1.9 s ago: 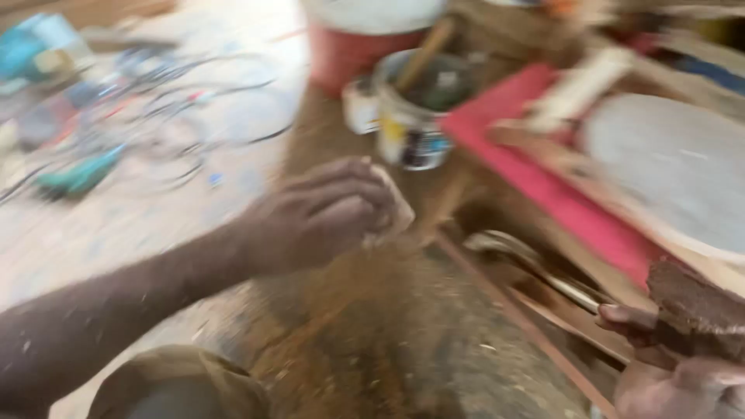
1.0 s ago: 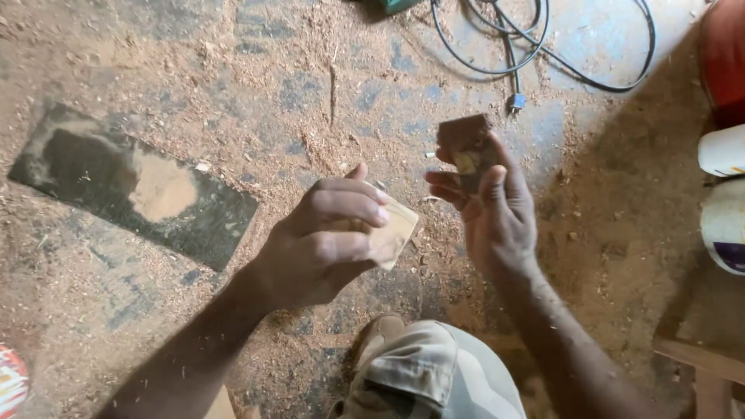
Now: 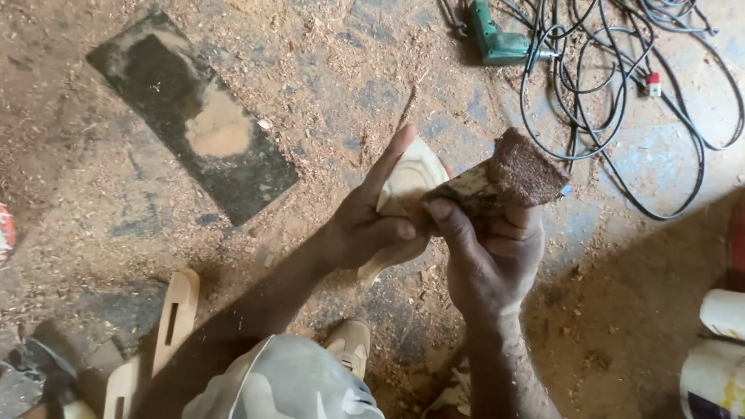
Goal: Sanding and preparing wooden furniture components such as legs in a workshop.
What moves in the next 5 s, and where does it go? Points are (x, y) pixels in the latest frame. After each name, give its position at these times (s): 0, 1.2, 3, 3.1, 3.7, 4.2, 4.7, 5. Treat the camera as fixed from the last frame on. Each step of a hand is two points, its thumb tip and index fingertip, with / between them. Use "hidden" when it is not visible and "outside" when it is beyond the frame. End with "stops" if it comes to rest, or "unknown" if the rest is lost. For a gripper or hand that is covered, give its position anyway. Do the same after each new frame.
curved wooden furniture leg: (405, 192) (435, 196) hidden (232, 178) (453, 87) (452, 77) (499, 97) (490, 106)
scraper blade with brown wood filler: (501, 180) (514, 136) (267, 181) stops
black metal pincers: (455, 21) (455, 21) (455, 21) (455, 21) (446, 60) (521, 122) (612, 79) (619, 76)
left hand: (412, 231)/(404, 132) (456, 217)/(442, 117) unknown
right hand: (450, 203)/(469, 185) (475, 169)/(495, 151) (454, 35)/(456, 10) (447, 31)/(454, 2) (450, 67)/(457, 75) (561, 115)/(548, 109) (612, 111)/(611, 77) (614, 109)/(601, 83)

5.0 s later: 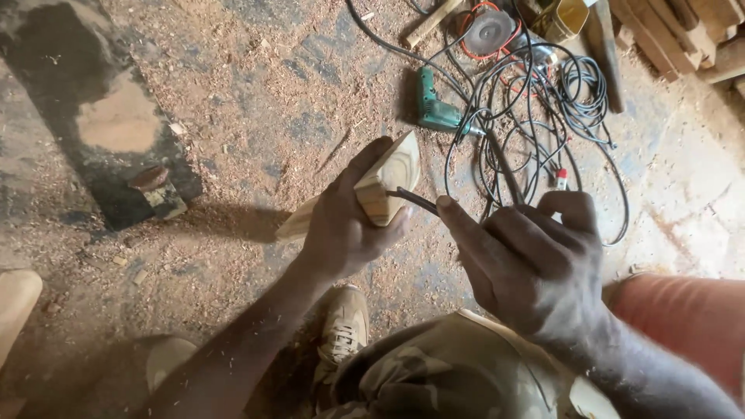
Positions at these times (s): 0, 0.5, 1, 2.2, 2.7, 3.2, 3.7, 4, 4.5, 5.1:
curved wooden furniture leg: (372, 186) (356, 186) (349, 169) (334, 157) (350, 208) (328, 245) (322, 245) (307, 217) (291, 194) (286, 169)
black metal pincers: (471, 198) (465, 224) (422, 153) hidden (403, 174) (403, 174) (403, 174) (403, 174) (403, 174) (406, 181)
left hand: (407, 211)/(380, 141) (407, 181)/(374, 132) (399, 158)/(355, 104) (333, 180)/(317, 108) (303, 179)/(288, 106) (313, 181)/(294, 152) (293, 160)/(283, 145) (274, 189)/(264, 167) (273, 194)/(242, 157) (306, 170)/(209, 97)
right hand: (457, 230)/(438, 206) (470, 207)/(448, 193) (454, 174)/(421, 147) (334, 221)/(357, 140) (344, 230)/(355, 136) (351, 234)/(303, 209) (342, 233)/(306, 205) (317, 231)/(320, 162) (324, 203)/(316, 201) (413, 186)/(418, 181)

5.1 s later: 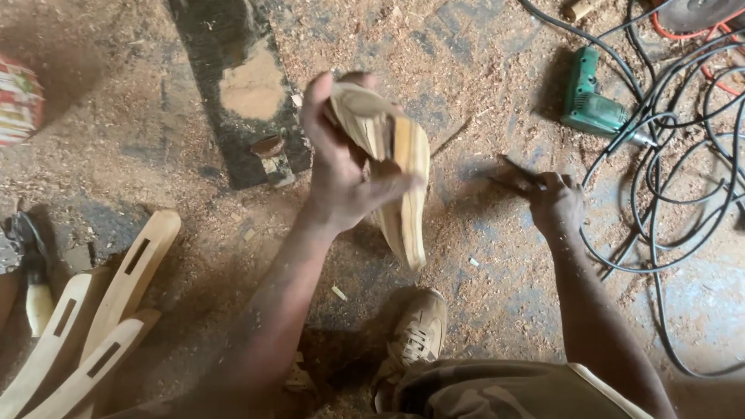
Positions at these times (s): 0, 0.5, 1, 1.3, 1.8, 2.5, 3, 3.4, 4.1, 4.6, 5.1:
curved wooden furniture leg: (393, 169) (391, 226) (388, 241) (387, 240) (389, 228) (390, 217) (394, 230) (386, 235) stops
black metal pincers: (524, 180) (488, 216) (472, 207) (453, 188) (448, 176) (435, 168) (430, 163) (428, 176) (419, 182) (411, 176) (419, 176)
left hand: (415, 171)/(325, 76) (426, 184)/(390, 111) (416, 205)/(387, 153) (405, 206)/(381, 149) (413, 195)/(385, 144) (407, 192)/(381, 146) (413, 191)/(379, 152) (405, 191)/(365, 150) (410, 187)/(369, 153) stops
right hand: (531, 188)/(538, 183) (493, 226)/(485, 221) (461, 228)/(463, 217) (444, 210)/(454, 189) (445, 198)/(457, 178) (433, 196)/(445, 177) (431, 186)/(443, 165) (431, 199)/(441, 170) (414, 201)/(420, 184) (407, 194)/(413, 179) (410, 191)/(412, 176)

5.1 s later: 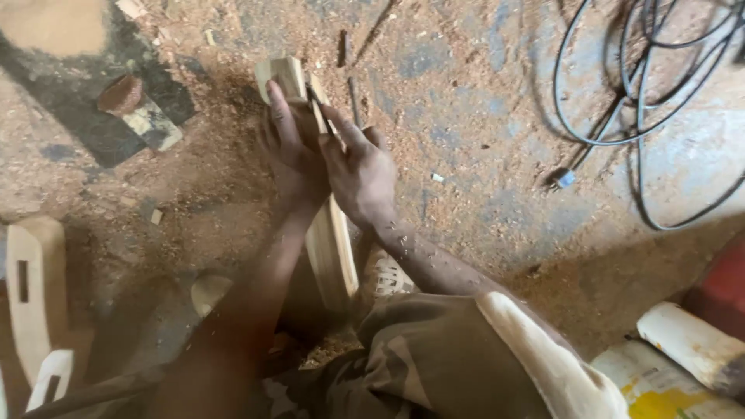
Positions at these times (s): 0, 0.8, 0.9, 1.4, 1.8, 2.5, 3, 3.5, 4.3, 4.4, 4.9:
curved wooden furniture leg: (324, 198) (322, 192) (326, 197) (328, 175) (326, 194) (330, 196) (317, 212) (198, 282) outside outside outside
scraper blade with brown wood filler: (138, 111) (138, 111) (138, 111) (138, 111) (138, 111) (138, 111) (138, 111) (138, 111) (156, 121) (150, 124) (230, 158)
black metal pincers: (335, 116) (334, 120) (340, 123) (384, 63) (342, 128) (413, 47) (435, 64) (457, 80) stops
left hand: (332, 125)/(268, 94) (327, 124)/(278, 94) (339, 126)/(288, 93) (347, 123)/(285, 82) (342, 138)/(282, 94) (340, 140)/(281, 93) (324, 152)/(266, 105) (183, 271)/(170, 232) outside outside outside
right hand: (331, 138)/(332, 111) (340, 149)/(341, 126) (337, 141)/(340, 115) (371, 114)/(374, 96) (356, 152)/(354, 127) (405, 67)/(405, 54) (357, 173)/(349, 154) (266, 154)/(271, 146) (161, 162)/(168, 124) (145, 162)/(147, 151) (244, 247)/(217, 217)

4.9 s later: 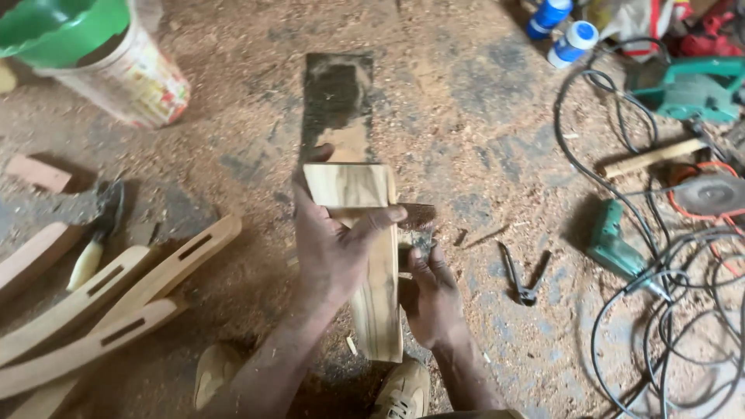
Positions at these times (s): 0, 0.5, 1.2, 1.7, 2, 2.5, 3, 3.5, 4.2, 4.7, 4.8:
curved wooden furniture leg: (370, 256) (387, 241) (394, 249) (391, 267) (390, 282) (389, 305) (383, 304) (382, 301) (377, 263) (380, 269) (381, 277)
scraper blade with brown wood filler: (417, 229) (449, 248) (443, 245) (493, 261) (478, 205) (493, 209) (505, 201) (446, 202) (468, 200) (421, 204) (420, 202)
left hand: (399, 214)/(331, 151) (387, 179)/(356, 132) (397, 255)/(387, 193) (376, 249)/(387, 209) (376, 212)/(394, 208) (394, 232)/(435, 185) (395, 229)/(431, 178) (372, 225)/(400, 139) (377, 211)/(365, 130) (376, 190)/(373, 128) (377, 187)/(387, 134)
right hand: (415, 265)/(406, 246) (452, 269)/(446, 264) (438, 270)/(437, 257) (516, 280)/(516, 259) (522, 228)/(505, 194) (526, 239)/(512, 187) (537, 239)/(539, 202) (446, 233)/(433, 203) (491, 257)/(498, 211) (428, 266)/(398, 246) (440, 271)/(415, 253)

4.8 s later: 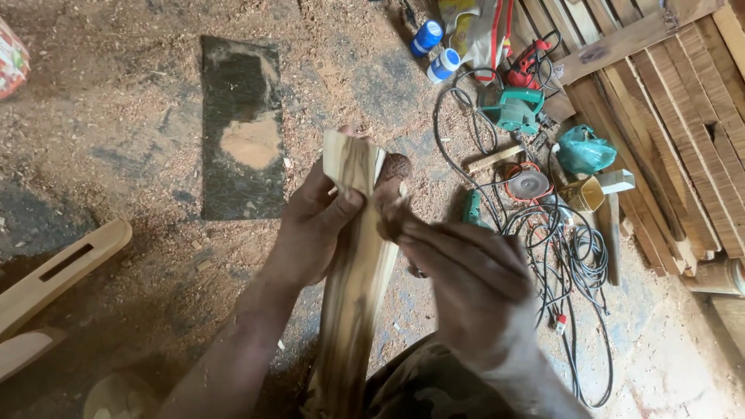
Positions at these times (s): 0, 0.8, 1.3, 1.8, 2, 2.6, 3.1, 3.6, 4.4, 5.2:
curved wooden furniture leg: (355, 268) (362, 296) (75, 278) outside outside outside (123, 48) (195, 109) (334, 30) (329, 19)
scraper blade with brown wood filler: (393, 200) (435, 218) (323, 158) (279, 79) (282, 106) (278, 105) (268, 24) outside outside outside
left hand: (354, 188)/(349, 139) (372, 216)/(385, 191) outside outside outside outside outside (203, 11)/(239, 23) (325, 26)/outside (322, 11)/outside
right hand: (431, 254)/(414, 242) (451, 258)/(431, 243) (334, 157)/(329, 145) (292, 107)/(284, 86) (297, 125)/(302, 120) (292, 119)/(295, 118) (283, 31)/(273, 9) (304, 4)/outside (394, 22)/(385, 3) (384, 17)/outside

